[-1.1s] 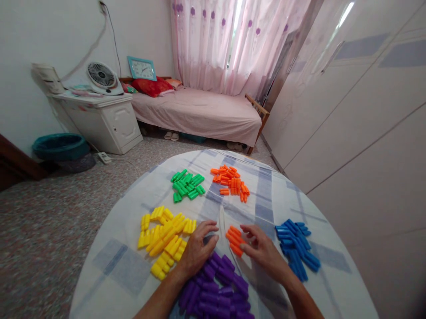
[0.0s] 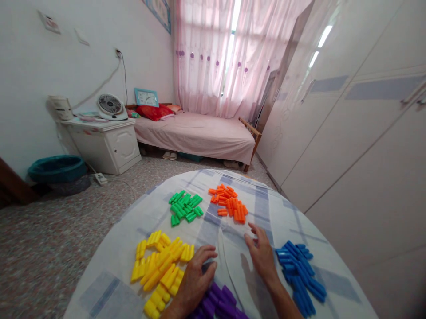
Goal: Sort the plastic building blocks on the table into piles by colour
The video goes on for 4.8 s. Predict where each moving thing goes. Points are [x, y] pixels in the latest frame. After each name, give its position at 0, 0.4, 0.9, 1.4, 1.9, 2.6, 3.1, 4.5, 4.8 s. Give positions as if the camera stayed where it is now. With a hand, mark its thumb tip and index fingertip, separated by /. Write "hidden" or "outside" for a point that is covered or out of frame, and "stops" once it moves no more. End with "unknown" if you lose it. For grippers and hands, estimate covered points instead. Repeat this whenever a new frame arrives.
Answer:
bunch of blue blocks: [300, 273] [297, 271] [270, 272] [268, 264] [267, 269] [267, 269] [267, 269] [267, 269] [261, 262]
bunch of purple blocks: [220, 305] [220, 305] [220, 305] [220, 305] [216, 305] [213, 294] [212, 298] [218, 224] [218, 224]
bunch of yellow blocks: [160, 268] [160, 268] [160, 268] [160, 268] [160, 268] [160, 268] [160, 268] [160, 268] [177, 259]
left hand: [215, 263]/[218, 257] [215, 263]/[218, 258] [215, 263]/[218, 258] [224, 278]/[229, 269] outside/[211, 289] outside outside/[213, 310] [132, 261]/[135, 247] [168, 254]/[166, 237]
right hand: [248, 232]/[249, 223] [313, 258]/[313, 249] [273, 247]/[269, 238] [287, 278]/[290, 263] outside/[277, 300] outside outside/[233, 311] [284, 263]/[286, 248] [262, 264]/[265, 245]

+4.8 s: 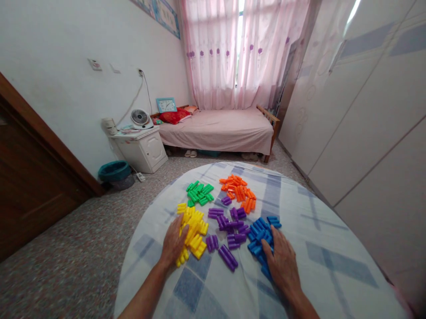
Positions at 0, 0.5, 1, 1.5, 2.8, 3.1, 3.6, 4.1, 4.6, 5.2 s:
bunch of blue blocks: [264, 239] [241, 236] [245, 247] [240, 228] [246, 212] [246, 212] hidden hidden hidden hidden
bunch of yellow blocks: [192, 230] [223, 251] [221, 245] [220, 233] [220, 211] [220, 211] hidden hidden hidden hidden
bunch of green blocks: [199, 193] [199, 193] [199, 193] [199, 193] [205, 197] [214, 198] [215, 201] [214, 214] hidden hidden
bunch of orange blocks: [238, 191] [238, 191] [238, 191] [238, 191] [240, 193] [237, 195] [239, 208] [242, 214] hidden hidden
left hand: [186, 226]/[185, 215] [224, 214]/[224, 206] [219, 275]/[216, 229] [224, 263]/[226, 240] [203, 181]/[206, 178] [219, 177]/[224, 176] [230, 208]/[236, 200] [187, 211]/[190, 207] [217, 210]/[218, 203] [205, 194]/[208, 192]
right hand: [264, 241]/[271, 227] [244, 223]/[246, 214] [241, 277]/[250, 238] [233, 259]/[234, 238] [237, 178]/[236, 177] [230, 177]/[226, 178] [239, 209]/[234, 201] [270, 213]/[267, 208] [239, 208]/[237, 200] [265, 200]/[260, 193]

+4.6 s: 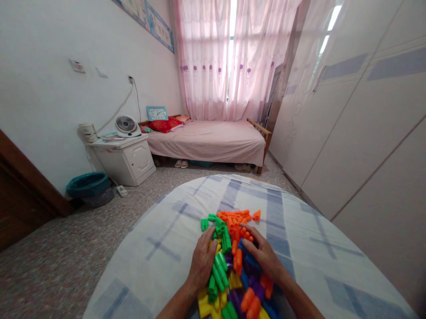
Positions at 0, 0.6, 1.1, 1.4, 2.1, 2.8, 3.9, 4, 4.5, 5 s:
heap of mixed-colour blocks: [233, 266] [235, 263] [232, 262] [234, 277] [232, 295] [229, 315] [233, 275] [231, 276] [229, 271] [230, 271]
left hand: [215, 240]/[215, 228] [199, 217]/[203, 212] [216, 206]/[225, 210] [227, 220]/[233, 223] [189, 270]/[192, 254] [210, 268]/[214, 250] [226, 305]/[223, 266] [228, 286]/[223, 250] [200, 229]/[199, 219] [222, 214]/[228, 211]
right hand: [244, 238]/[239, 225] [268, 221]/[262, 213] [241, 210]/[232, 211] [241, 223]/[233, 220] [280, 285]/[275, 269] [219, 306]/[214, 280] [251, 315]/[252, 286] [249, 291]/[248, 275] [266, 231]/[262, 224] [241, 218]/[235, 213]

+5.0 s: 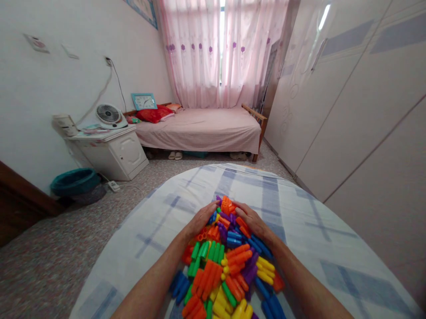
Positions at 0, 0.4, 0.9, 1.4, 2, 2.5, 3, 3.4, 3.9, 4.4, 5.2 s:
heap of mixed-colour blocks: [225, 261] [226, 283] [228, 294] [233, 288] [229, 272] [229, 266] [234, 315] outside [226, 273] [226, 269] [226, 263]
left hand: [216, 206]/[222, 201] [225, 241]/[232, 230] [175, 273]/[180, 255] [216, 274]/[215, 250] [188, 224]/[195, 218] [227, 205]/[234, 204] [240, 293]/[250, 279] outside outside/[219, 276] [181, 288]/[173, 263] [185, 229]/[188, 220]
right hand: [235, 208]/[230, 203] [238, 251]/[229, 231] [285, 282]/[277, 261] [260, 272]/[255, 248] [268, 224]/[261, 213] [234, 210]/[229, 201] [238, 292]/[227, 259] outside outside/[253, 285] outside/[284, 292] [268, 241]/[266, 227]

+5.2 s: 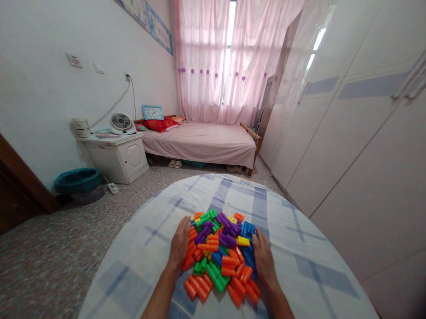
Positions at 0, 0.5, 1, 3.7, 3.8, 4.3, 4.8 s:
heap of mixed-colour blocks: [220, 253] [218, 246] [219, 239] [214, 221] stops
left hand: [188, 223]/[190, 218] [193, 224]/[195, 216] [195, 225]/[198, 218] [197, 231]/[200, 230] stops
right hand: [254, 237]/[255, 228] [251, 239]/[249, 229] [246, 242]/[244, 230] stops

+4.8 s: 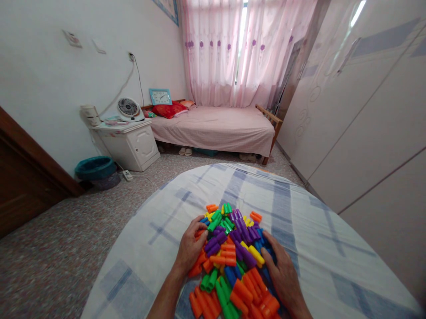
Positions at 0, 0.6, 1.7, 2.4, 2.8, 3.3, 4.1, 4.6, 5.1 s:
blue block: hidden hidden hidden hidden hidden [272, 254] [273, 254] [279, 247] [275, 247]

